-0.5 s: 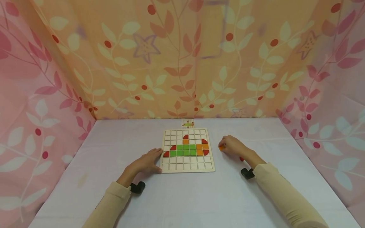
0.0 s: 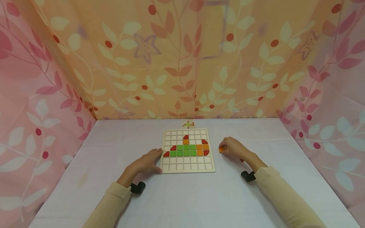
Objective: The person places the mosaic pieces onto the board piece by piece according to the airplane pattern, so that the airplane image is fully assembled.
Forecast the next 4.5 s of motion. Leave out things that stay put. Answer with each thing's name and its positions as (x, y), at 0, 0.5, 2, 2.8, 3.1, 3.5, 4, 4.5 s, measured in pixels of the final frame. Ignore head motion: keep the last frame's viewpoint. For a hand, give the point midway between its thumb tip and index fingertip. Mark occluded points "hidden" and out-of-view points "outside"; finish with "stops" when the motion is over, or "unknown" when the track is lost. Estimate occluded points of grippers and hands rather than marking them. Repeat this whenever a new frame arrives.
orange square tile: (221, 149) (214, 153) (189, 158) (186, 160) stops
right hand: (220, 152) (213, 154) (186, 160) (184, 162) (185, 162) (193, 159) (209, 155) (230, 155)

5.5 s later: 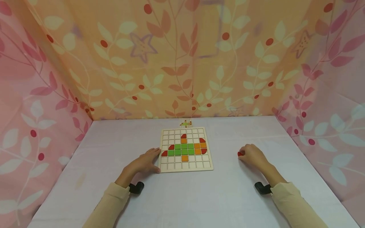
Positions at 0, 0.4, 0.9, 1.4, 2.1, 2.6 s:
red quarter-circle tile: (240, 154) (240, 154) (235, 153) (224, 152) (201, 155) (191, 159)
right hand: (240, 157) (240, 157) (235, 155) (225, 154) (200, 158) (190, 162)

